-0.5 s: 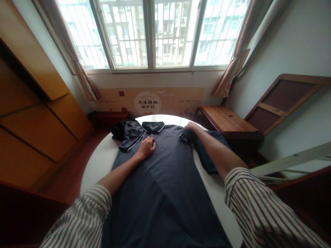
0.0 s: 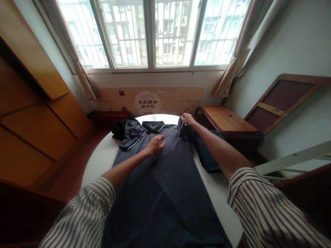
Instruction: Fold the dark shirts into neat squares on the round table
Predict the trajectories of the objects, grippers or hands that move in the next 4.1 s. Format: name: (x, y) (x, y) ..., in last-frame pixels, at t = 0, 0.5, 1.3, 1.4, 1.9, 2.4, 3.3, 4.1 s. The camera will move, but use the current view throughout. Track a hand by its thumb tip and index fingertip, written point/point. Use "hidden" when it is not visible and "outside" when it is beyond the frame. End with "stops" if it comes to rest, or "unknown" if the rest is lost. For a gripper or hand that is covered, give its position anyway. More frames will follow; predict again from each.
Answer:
dark gray polo shirt with white trim: (158, 172) (159, 172) (157, 168) (157, 168) (158, 167) (160, 169) (155, 178) (154, 181)
left hand: (164, 142)/(165, 139) (174, 133)/(175, 134) (155, 129)/(154, 126) (153, 129)/(151, 126) (154, 132)/(153, 130) (153, 131)/(155, 130) outside/(111, 245) outside/(90, 227)
right hand: (180, 118)/(181, 118) (169, 122)/(171, 121) (175, 125)/(176, 122) (171, 125)/(172, 123) (168, 124)/(167, 122) (161, 129)/(163, 126) outside/(212, 238) outside/(204, 234)

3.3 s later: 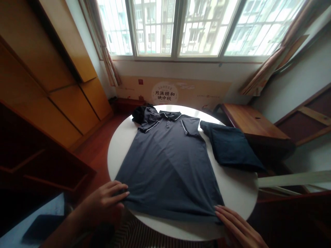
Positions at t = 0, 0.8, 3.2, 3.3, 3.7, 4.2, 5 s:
left hand: (121, 201)/(130, 196) (106, 190)/(117, 181) (103, 201)/(101, 198) (107, 182)/(107, 181) (146, 111)/(146, 110) (143, 110)/(142, 110) (167, 121)/(165, 116)
right hand: (231, 230)/(215, 214) (212, 224)/(208, 210) unknown

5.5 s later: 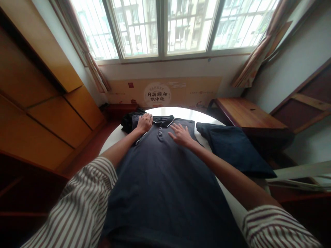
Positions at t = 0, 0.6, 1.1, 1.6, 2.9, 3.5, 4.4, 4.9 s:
dark gray polo shirt with white trim: (164, 169) (164, 174) (163, 178) (164, 183) (162, 175) (173, 172) (182, 173) (191, 177)
left hand: (152, 118)/(152, 115) (127, 155)/(126, 157) (105, 239)/(122, 235) (102, 226)/(103, 223) (90, 240)/(100, 200) (134, 121)/(132, 119) (181, 107)/(179, 104) (186, 108)/(186, 108)
right hand: (168, 133)/(170, 127) outside/(164, 243) outside outside outside/(84, 226) (149, 213)/(140, 206) unknown

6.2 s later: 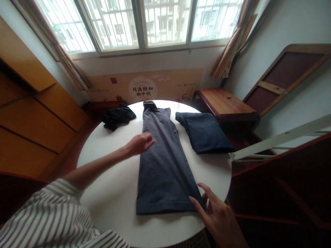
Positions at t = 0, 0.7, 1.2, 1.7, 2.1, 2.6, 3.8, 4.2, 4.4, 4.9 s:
dark gray polo shirt with white trim: (163, 152) (159, 157) (160, 156) (160, 151) (158, 149) (158, 152) (152, 157) (157, 130) stops
left hand: (154, 141)/(150, 143) (130, 215)/(135, 213) (162, 162)/(165, 148) unknown
right hand: (194, 198)/(197, 184) (192, 193)/(189, 191) (156, 122)/(155, 118) (163, 112)/(166, 109) (169, 107)/(168, 104) (173, 141)/(173, 143) (192, 182)/(185, 178) (167, 108)/(169, 112) (166, 110)/(169, 109) (160, 118)/(163, 116)

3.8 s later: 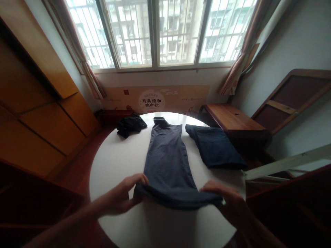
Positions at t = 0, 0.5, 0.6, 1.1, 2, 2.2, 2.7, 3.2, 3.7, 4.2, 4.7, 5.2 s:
dark gray polo shirt with white trim: (167, 165) (168, 141) (168, 141) (168, 141) (168, 140) (168, 141) (169, 160) (172, 157) (171, 155) (172, 179) stops
left hand: (144, 194)/(146, 186) (156, 122)/(155, 125) (155, 123)/(155, 127) (158, 125)/(158, 124) (166, 148)/(168, 141) (156, 161)/(160, 153) (147, 178)/(151, 179) (156, 146)/(156, 146) (157, 144)/(156, 144) (147, 186)/(142, 195) (158, 164)/(153, 156) (158, 165)/(158, 159)
right hand: (208, 195)/(200, 189) (179, 120)/(180, 124) (177, 122)/(179, 122) (170, 129)/(174, 127) (170, 164)/(169, 153) (182, 162)/(174, 157) (197, 183)/(187, 184) (191, 149)/(186, 146) (187, 144)/(183, 143) (200, 187)/(198, 185) (187, 167)/(192, 169) (185, 168)/(188, 155)

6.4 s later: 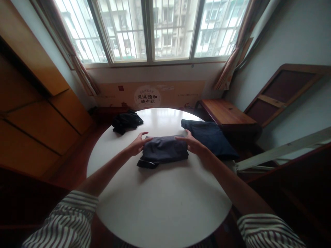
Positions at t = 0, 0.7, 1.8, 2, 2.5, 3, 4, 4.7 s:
dark gray polo shirt with white trim: (164, 150) (163, 151) (162, 139) (164, 123) (165, 154) (165, 152) stops
left hand: (154, 139)/(148, 133) (159, 144)/(161, 138) (150, 132)/(151, 130) (148, 131)/(154, 129) (153, 154)/(155, 150) (149, 144)/(148, 144) (149, 134)/(150, 135) (149, 141)/(147, 142)
right hand: (175, 139)/(185, 128) (164, 141)/(162, 135) (180, 136)/(176, 132) (185, 134)/(174, 127) (177, 155)/(174, 148) (179, 138)/(177, 138) (156, 153)/(153, 144) (178, 138)/(176, 138)

